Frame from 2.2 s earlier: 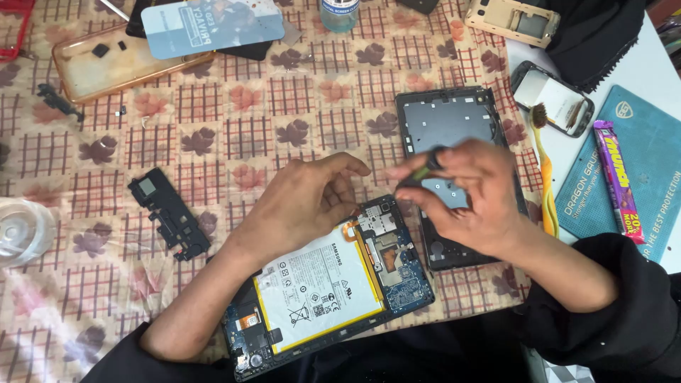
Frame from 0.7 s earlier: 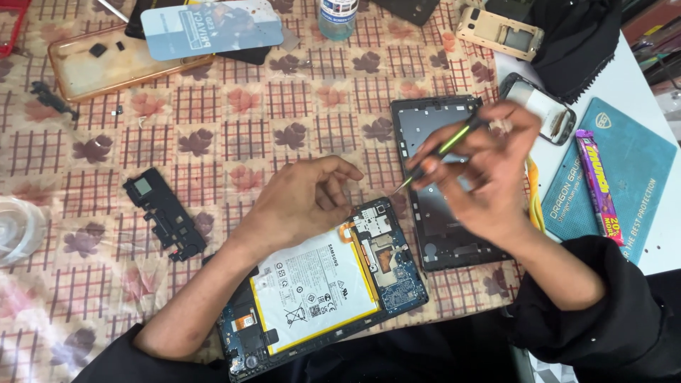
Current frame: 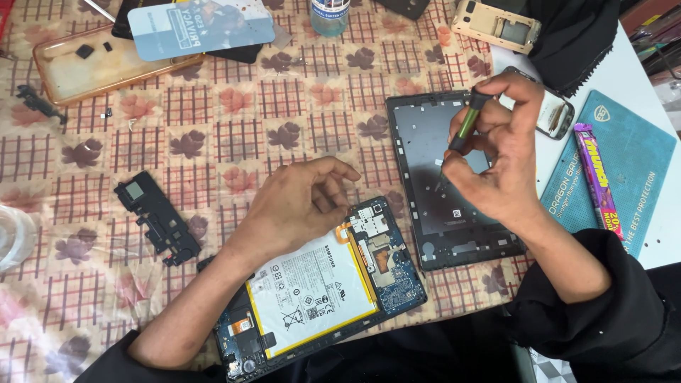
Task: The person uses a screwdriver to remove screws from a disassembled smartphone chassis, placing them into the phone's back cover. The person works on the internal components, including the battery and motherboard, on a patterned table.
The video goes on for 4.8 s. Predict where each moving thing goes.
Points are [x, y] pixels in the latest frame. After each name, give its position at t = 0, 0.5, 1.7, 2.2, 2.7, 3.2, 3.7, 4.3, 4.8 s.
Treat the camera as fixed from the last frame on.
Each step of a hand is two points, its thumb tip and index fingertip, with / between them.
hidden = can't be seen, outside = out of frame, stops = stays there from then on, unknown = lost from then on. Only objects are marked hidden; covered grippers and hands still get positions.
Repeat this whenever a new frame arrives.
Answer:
green and black screwdriver: [461, 136] [443, 151] [420, 165] [414, 192] [402, 213] [397, 235] [397, 239] [403, 255] [411, 303]
left hand: [343, 216]/[353, 183] [341, 216]/[353, 187] [345, 218]/[356, 191] [344, 217]/[359, 192] [355, 223]/[360, 181] stops
right hand: [452, 154]/[491, 96] [436, 172]/[457, 107] [410, 186]/[459, 126] [410, 210]/[443, 142] [398, 242]/[423, 170] [399, 259]/[408, 193] [398, 265]/[408, 200] [401, 280]/[418, 218] [420, 316]/[422, 315]

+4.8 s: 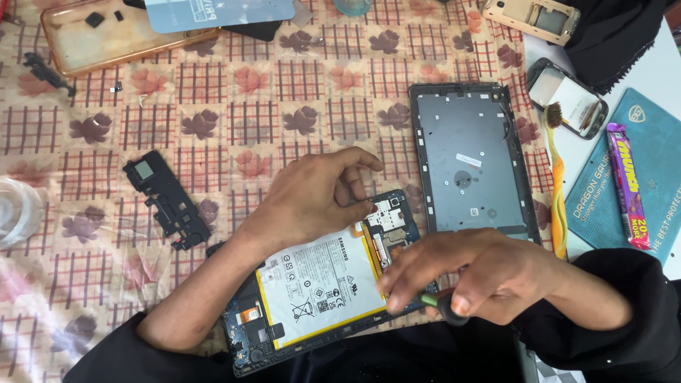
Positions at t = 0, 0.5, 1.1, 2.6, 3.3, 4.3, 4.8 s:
green and black screwdriver: [431, 300] [431, 295] [432, 300] [482, 133] [426, 199] [433, 192] [434, 193]
left hand: [367, 214]/[376, 175] [370, 211]/[377, 173] [395, 269]/[423, 189] [389, 276]/[419, 208] [398, 270]/[411, 203] [395, 255]/[408, 210] [393, 252]/[409, 206]
right hand: [437, 313]/[446, 314] [422, 312]/[436, 298] [415, 314]/[433, 306] [478, 136]/[521, 84] [422, 207]/[431, 137] [434, 195]/[450, 132] [434, 201]/[449, 141]

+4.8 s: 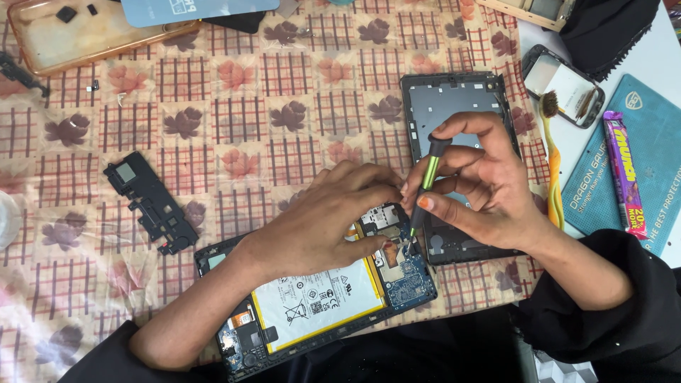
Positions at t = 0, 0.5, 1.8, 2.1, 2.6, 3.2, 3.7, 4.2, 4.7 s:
green and black screwdriver: [425, 189] [427, 192] [424, 194] [425, 193] [428, 193] [429, 190] [440, 197] [433, 201] [434, 216]
left hand: [385, 250]/[401, 202] [387, 249]/[402, 202] [389, 267]/[394, 258] [386, 273]/[389, 262] [385, 269]/[392, 262] [384, 276]/[398, 261] [382, 271]/[395, 261] [387, 268]/[399, 253] [388, 269]/[398, 251]
right hand: [425, 198]/[439, 136] [428, 201]/[444, 138] [424, 203]/[438, 139] [424, 204]/[437, 139] [437, 199]/[443, 142] [436, 195]/[444, 136] [448, 201]/[466, 141] [438, 206]/[458, 149] [430, 236]/[448, 188]

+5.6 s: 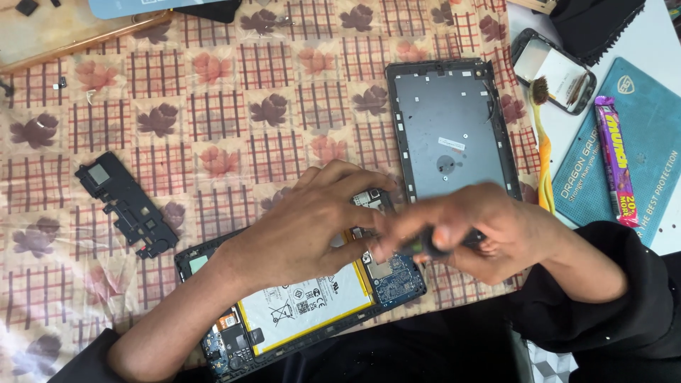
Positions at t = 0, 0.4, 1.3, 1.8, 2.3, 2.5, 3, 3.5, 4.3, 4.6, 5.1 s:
green and black screwdriver: [421, 245] [426, 237] [435, 235] [496, 90] [468, 131] [466, 124] [433, 162] [419, 199] [419, 203] stops
opened device chassis with battery and motherboard: [301, 283] [302, 285] [303, 284] [303, 283] [303, 283] [301, 283] [291, 275] stops
left hand: [373, 258]/[384, 242] [375, 257]/[387, 241] [370, 282]/[395, 240] [379, 272]/[394, 231] [380, 284]/[395, 237] [378, 302]/[405, 238] [360, 278]/[376, 210] [365, 277]/[382, 249] [368, 275]/[385, 256] [379, 284]/[389, 265] [378, 286]/[390, 271]
right hand: [418, 258]/[433, 243] [415, 270]/[426, 221] [431, 248]/[438, 221] [493, 101]/[553, 26] [468, 140]/[505, 68] [467, 139]/[508, 73] [440, 173]/[464, 95] [425, 215]/[435, 142] [427, 218]/[436, 154] stops

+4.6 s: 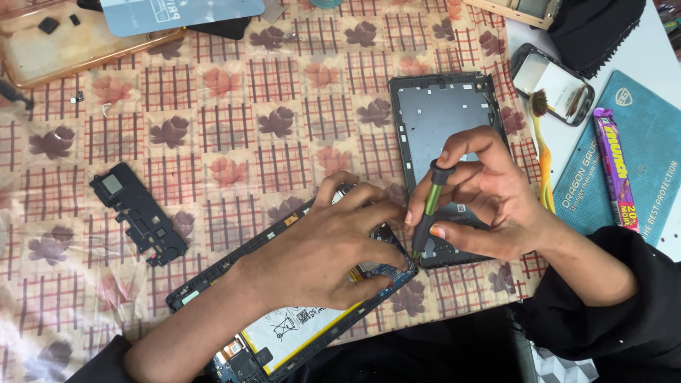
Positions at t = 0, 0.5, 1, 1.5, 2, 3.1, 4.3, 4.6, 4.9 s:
left hand: [384, 292]/[394, 273] [384, 294]/[395, 279] [382, 296]/[396, 280] [378, 295]/[396, 279] [385, 291]/[397, 279] [383, 302]/[395, 295] [384, 295]/[389, 286] stops
right hand: [436, 226]/[445, 167] [434, 227]/[444, 162] [432, 226]/[438, 162] [428, 223]/[433, 158] [434, 226]/[448, 161] [436, 229]/[452, 168] [434, 231]/[450, 171] [436, 233]/[451, 173] [438, 235]/[457, 175]

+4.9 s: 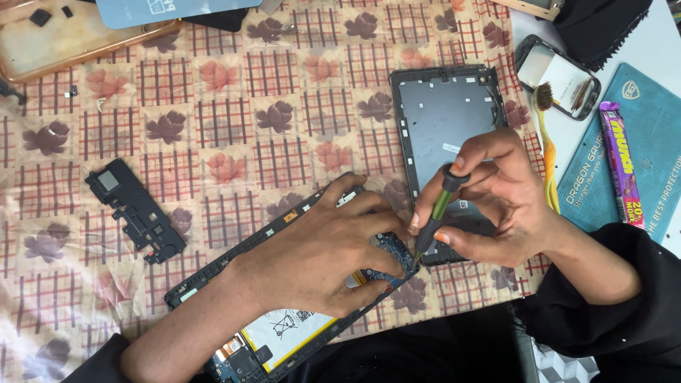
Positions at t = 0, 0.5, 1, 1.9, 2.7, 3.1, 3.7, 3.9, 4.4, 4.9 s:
green and black screwdriver: [436, 216] [448, 225] [446, 223] [439, 217] [440, 220] stops
left hand: [383, 294]/[391, 284] [384, 294]/[389, 285] [384, 295]/[389, 285] [381, 291]/[395, 284] [381, 291]/[396, 281] [382, 292]/[395, 283] [383, 292]/[395, 274] [384, 291]/[403, 265] [385, 290]/[392, 281] [382, 291]/[382, 280]
right hand: [440, 231]/[462, 170] [453, 246]/[480, 187] [450, 243]/[477, 187] [444, 232]/[464, 172] [443, 239]/[468, 177] [444, 239]/[473, 181] stops

